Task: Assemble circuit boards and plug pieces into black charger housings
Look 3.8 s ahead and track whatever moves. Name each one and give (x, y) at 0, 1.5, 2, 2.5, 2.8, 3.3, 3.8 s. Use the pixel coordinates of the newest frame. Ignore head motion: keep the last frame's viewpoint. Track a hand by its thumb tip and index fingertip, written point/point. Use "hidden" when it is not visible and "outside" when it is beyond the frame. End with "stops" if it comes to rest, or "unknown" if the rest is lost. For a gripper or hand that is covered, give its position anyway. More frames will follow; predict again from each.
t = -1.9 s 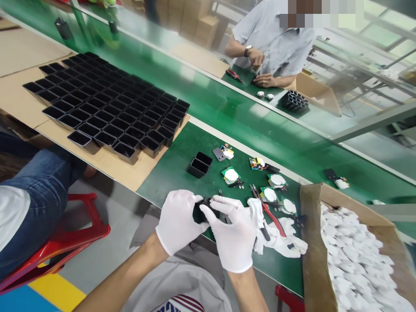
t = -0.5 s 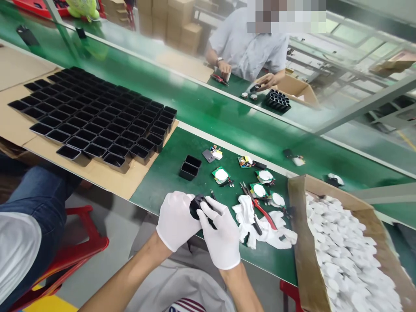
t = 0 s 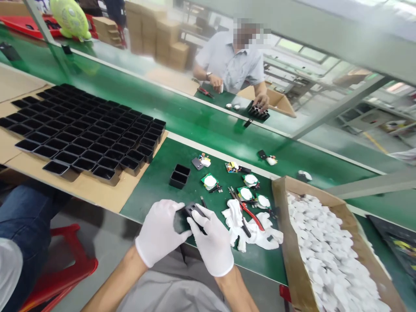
black charger with plug cap: (195, 213) (237, 134) (188, 107) (91, 53) stops
black charger housing: (178, 179) (178, 179) (178, 179) (178, 179) (180, 177) (175, 184) (173, 203)
green circuit board with white pad and wired plug: (210, 183) (210, 183) (210, 183) (210, 183) (210, 183) (211, 181) (198, 198)
right hand: (195, 218)/(191, 211) (215, 139)/(222, 134) (197, 124)/(206, 125) (227, 163)/(225, 166) (216, 205)/(213, 198) (208, 185)/(214, 175) (207, 182)/(185, 185)

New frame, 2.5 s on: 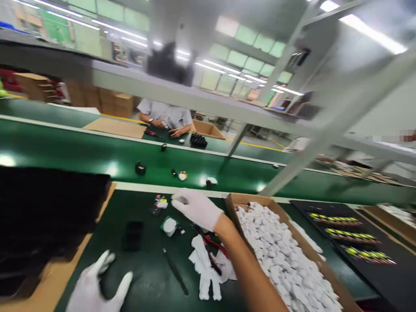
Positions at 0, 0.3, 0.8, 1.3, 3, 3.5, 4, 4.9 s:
black charger housing: (132, 242) (129, 232) (124, 245) (117, 278) hidden hidden (114, 244) (119, 247)
green circuit board with white pad and wired plug: (170, 226) (170, 226) (165, 221) (147, 255) hidden hidden (131, 244) (137, 250)
circuit board with white pad and yellow transformer: (211, 182) (211, 182) (211, 182) (211, 182) (211, 182) (211, 182) (211, 182) (127, 200)
right hand: (170, 201)/(169, 205) (170, 251)/(166, 244) (163, 227)/(167, 213) (151, 232)/(132, 243) unknown

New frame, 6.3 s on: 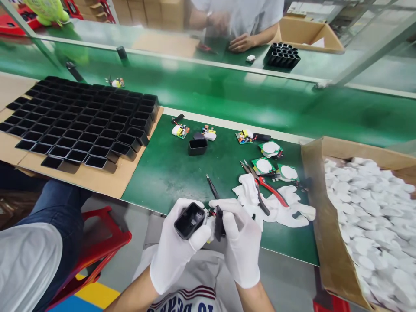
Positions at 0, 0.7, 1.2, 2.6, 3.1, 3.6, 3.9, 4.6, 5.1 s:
black charger housing: (189, 221) (202, 241) (196, 238) (192, 232) (191, 231) (190, 227) (189, 224) (189, 233) (186, 235)
green circuit board with white pad and wired plug: (212, 223) (225, 226) (253, 248) (203, 239) (198, 236) (192, 226) (192, 222) (194, 240) (191, 239)
left hand: (210, 221)/(201, 213) (233, 255)/(213, 215) (221, 242)/(200, 211) (205, 236)/(199, 207) (202, 231)/(199, 204) (204, 228)/(201, 205) (213, 236)/(198, 202) (203, 243)/(190, 206) (203, 244)/(191, 206)
right hand: (223, 211)/(214, 205) (217, 233)/(219, 218) (247, 273)/(247, 216) (197, 252)/(210, 221) (191, 251)/(206, 219) (183, 239)/(195, 209) (185, 241)/(196, 208) (191, 243)/(201, 216) (179, 277)/(194, 217)

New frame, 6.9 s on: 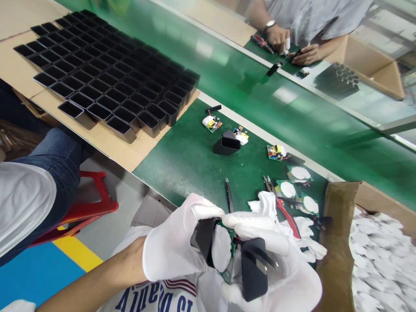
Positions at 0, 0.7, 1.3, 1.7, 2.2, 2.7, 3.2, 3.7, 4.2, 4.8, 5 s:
green circuit board with white pad and wired plug: (222, 249) (220, 247) (219, 244) (221, 242) (221, 242) (220, 242) (246, 262) (232, 256) (226, 249) stops
left hand: (222, 260)/(227, 215) (225, 263)/(225, 217) (228, 269)/(224, 218) (227, 269)/(223, 218) (228, 278)/(223, 216) (224, 264)/(224, 216) (224, 259)/(224, 214) (215, 250)/(229, 215) (215, 250)/(226, 215) (212, 246)/(226, 214) (210, 245)/(225, 212)
right hand: (215, 282)/(236, 232) (212, 275)/(233, 233) (210, 272)/(231, 229) (212, 271)/(232, 230) (213, 266)/(235, 228) (207, 266)/(231, 227) (234, 290)/(256, 239) (226, 290)/(247, 239) (220, 280)/(241, 233) (215, 272)/(237, 232) (214, 269)/(238, 230)

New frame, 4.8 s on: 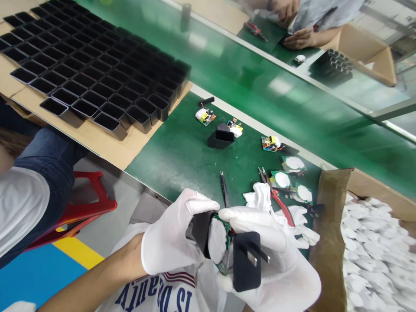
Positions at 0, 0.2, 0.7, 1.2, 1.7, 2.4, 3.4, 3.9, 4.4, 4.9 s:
black charger housing: (201, 231) (200, 231) (201, 230) (211, 229) (219, 225) (223, 199) (396, 284) (209, 187) (195, 184) (217, 191)
green circuit board with white pad and wired plug: (218, 240) (217, 240) (212, 234) (213, 230) (222, 228) (231, 201) hidden hidden hidden hidden
left hand: (208, 238)/(220, 207) (206, 238)/(219, 205) (218, 248)/(221, 206) (223, 230)/(223, 205) (229, 229)/(230, 202) (221, 198)/(227, 175) (221, 199)/(213, 182) (160, 153)/(168, 153) (156, 152)/(167, 153) (214, 206)/(208, 171)
right hand: (208, 265)/(229, 224) (207, 262)/(230, 222) (196, 260)/(219, 217) (239, 239)/(222, 201) (248, 239)/(232, 203) (224, 209)/(249, 204) (395, 287)/(355, 240) (211, 199)/(208, 183) (194, 194)/(192, 180) (221, 195)/(209, 182)

